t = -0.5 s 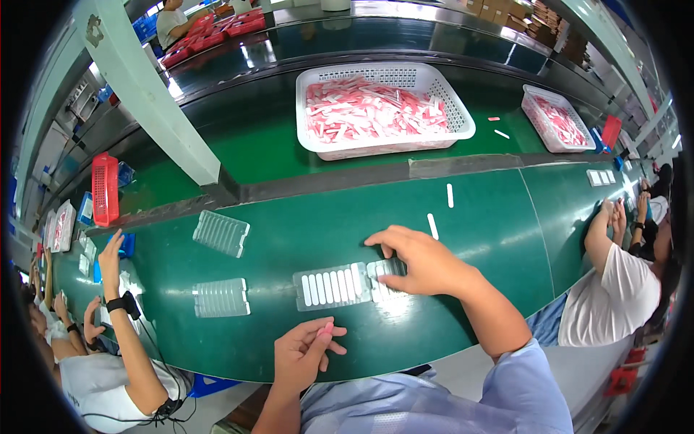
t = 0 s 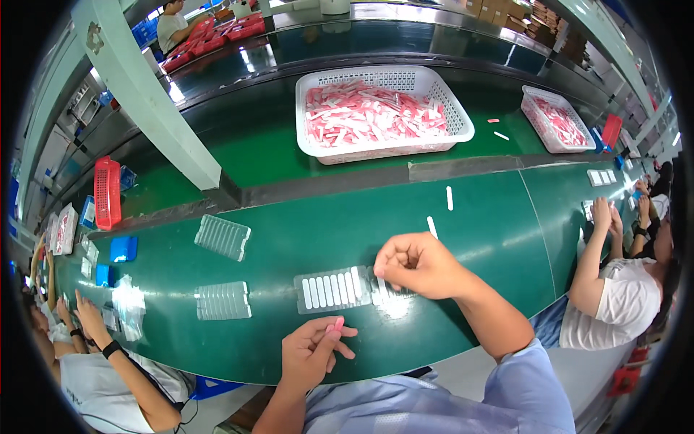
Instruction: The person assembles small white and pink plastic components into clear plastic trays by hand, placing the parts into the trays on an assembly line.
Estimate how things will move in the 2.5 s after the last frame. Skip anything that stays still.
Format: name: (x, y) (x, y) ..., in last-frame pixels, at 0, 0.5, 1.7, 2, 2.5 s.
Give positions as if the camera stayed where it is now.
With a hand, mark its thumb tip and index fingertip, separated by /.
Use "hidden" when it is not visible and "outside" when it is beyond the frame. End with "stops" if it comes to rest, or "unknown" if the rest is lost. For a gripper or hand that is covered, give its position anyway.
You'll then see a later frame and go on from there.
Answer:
pink and white plastic strip: (337, 325) (332, 328) (392, 248) (406, 265) hidden
left hand: (339, 331)/(334, 306) (334, 325)/(343, 318) (360, 320)/(357, 294) (360, 319)/(357, 295) (385, 321)/(387, 290)
right hand: (377, 276)/(375, 275) (403, 276)/(399, 272) (406, 239)/(406, 244) (410, 265)/(416, 266) (405, 312)/(400, 289)

